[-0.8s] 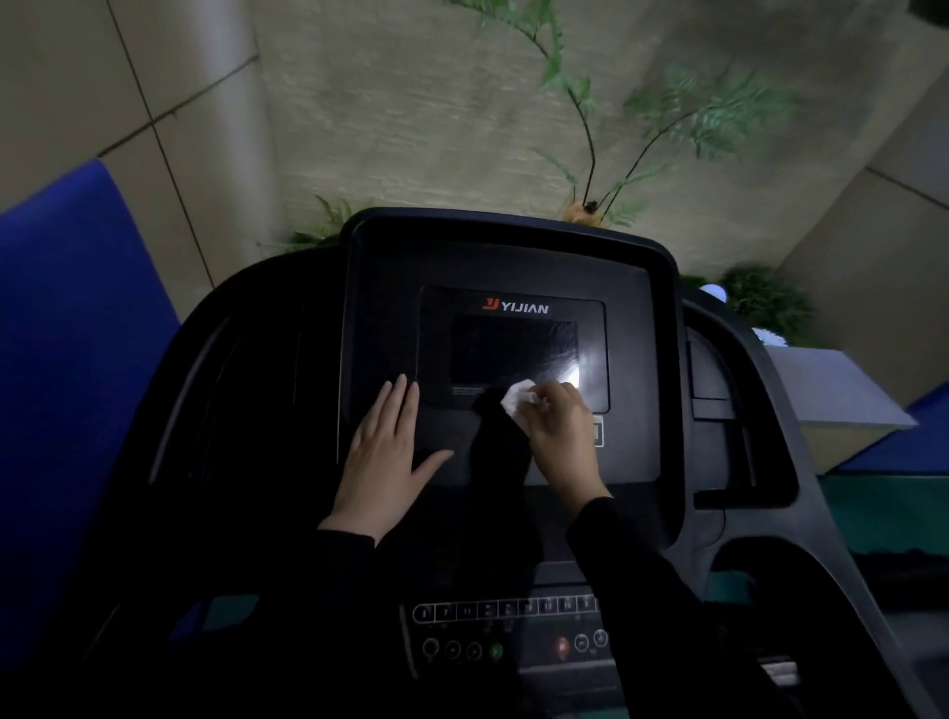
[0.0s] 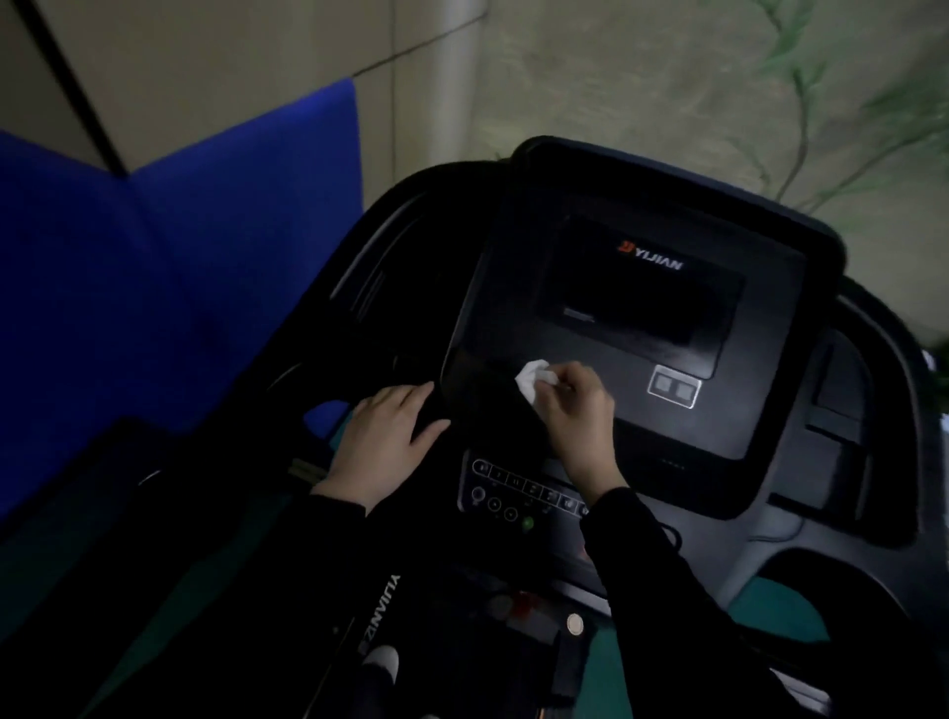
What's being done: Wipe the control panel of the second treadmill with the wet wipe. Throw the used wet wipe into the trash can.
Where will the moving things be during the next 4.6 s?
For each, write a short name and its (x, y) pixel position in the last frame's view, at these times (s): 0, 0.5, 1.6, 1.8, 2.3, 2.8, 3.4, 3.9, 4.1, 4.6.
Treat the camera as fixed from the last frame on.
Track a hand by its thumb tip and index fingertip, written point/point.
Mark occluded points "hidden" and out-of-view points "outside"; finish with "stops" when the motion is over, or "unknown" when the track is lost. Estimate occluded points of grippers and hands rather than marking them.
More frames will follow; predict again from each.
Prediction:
crumpled white wet wipe: (532, 379) (404, 480) outside hidden outside outside outside outside outside outside
left hand: (448, 418)/(432, 377) (308, 604)/(269, 568) unknown
right hand: (548, 380)/(542, 389) (414, 474)/(414, 479) outside unknown

